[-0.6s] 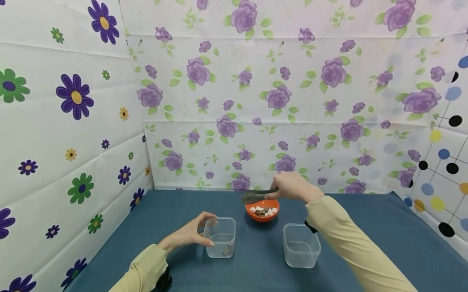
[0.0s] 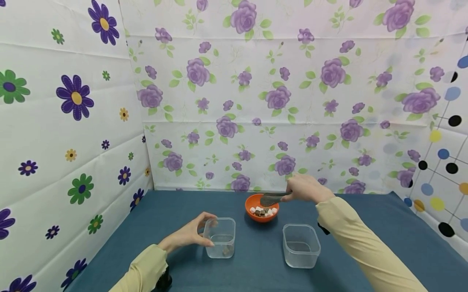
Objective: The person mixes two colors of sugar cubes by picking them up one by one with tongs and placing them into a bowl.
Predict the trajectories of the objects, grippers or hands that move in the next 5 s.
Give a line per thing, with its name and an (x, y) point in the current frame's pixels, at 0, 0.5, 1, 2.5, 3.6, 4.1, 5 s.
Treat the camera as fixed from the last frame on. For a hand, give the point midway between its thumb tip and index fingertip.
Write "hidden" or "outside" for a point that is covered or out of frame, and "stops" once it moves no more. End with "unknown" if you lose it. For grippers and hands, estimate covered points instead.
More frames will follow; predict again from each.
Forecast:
dark gray tongs: (278, 197) (279, 201) (276, 201) (239, 217) (230, 229) stops
right hand: (285, 198) (284, 202) (282, 199) (245, 217) (232, 223) stops

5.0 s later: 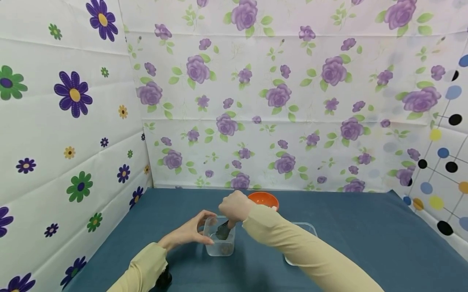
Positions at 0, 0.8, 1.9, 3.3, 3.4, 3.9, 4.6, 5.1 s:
dark gray tongs: (227, 226) (232, 220) (264, 200) (282, 199) (282, 199) (282, 198) (272, 198) (259, 202)
brown sugar cube: hidden (219, 230) (247, 205) (268, 205) (268, 205) (266, 209) hidden hidden
right hand: (229, 219) (239, 220) (274, 202) (289, 198) (289, 198) (290, 197) (280, 197) (267, 201)

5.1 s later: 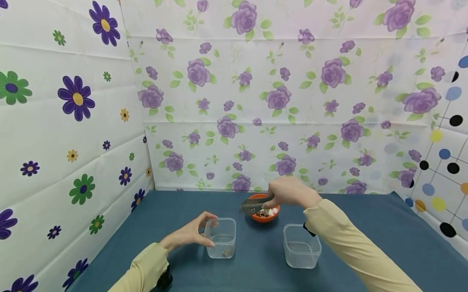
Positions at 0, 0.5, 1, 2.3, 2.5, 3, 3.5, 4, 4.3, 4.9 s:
dark gray tongs: (260, 204) (237, 215) (232, 224) (229, 233) (230, 232) (234, 225) (236, 221) (246, 212) (261, 206) (282, 201)
brown sugar cube: (226, 253) (226, 253) (226, 253) hidden hidden (220, 236) (219, 231) (228, 219) (244, 210) (268, 206)
right hand: (268, 203) (247, 215) (239, 220) (233, 231) (233, 229) (242, 225) (245, 223) (256, 214) (267, 211) (291, 202)

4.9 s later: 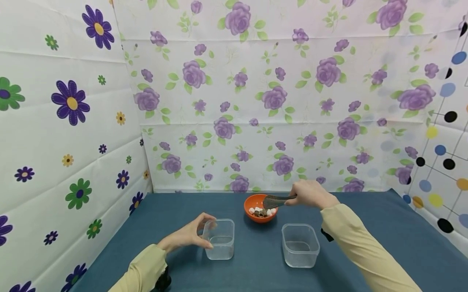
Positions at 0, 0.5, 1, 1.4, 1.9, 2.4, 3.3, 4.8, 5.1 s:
dark gray tongs: (280, 200) (282, 200) (281, 199) (266, 202) (241, 214) (227, 227) hidden (235, 215) (248, 207)
brown sugar cube: hidden hidden hidden hidden hidden hidden hidden (219, 224) (230, 213)
right hand: (288, 202) (289, 202) (287, 200) (274, 201) (248, 214) (230, 219) (221, 223) (245, 217) (259, 210)

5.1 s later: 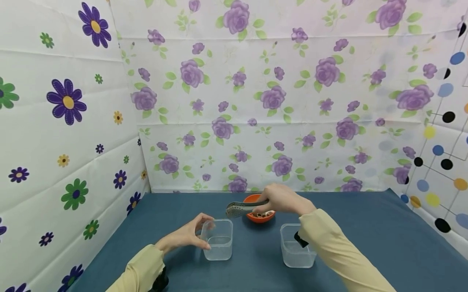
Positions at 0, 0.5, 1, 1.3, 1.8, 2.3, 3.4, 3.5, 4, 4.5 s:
dark gray tongs: (246, 207) (266, 201) (275, 199) (276, 197) (274, 197) (280, 197) (321, 207) (322, 207) (319, 213) (320, 217)
brown sugar cube: (229, 213) (249, 205) (261, 204) (264, 208) stops
right hand: (258, 210) (272, 206) (283, 201) (282, 199) (281, 200) (287, 200) (321, 211) (321, 212) (319, 218) (318, 226)

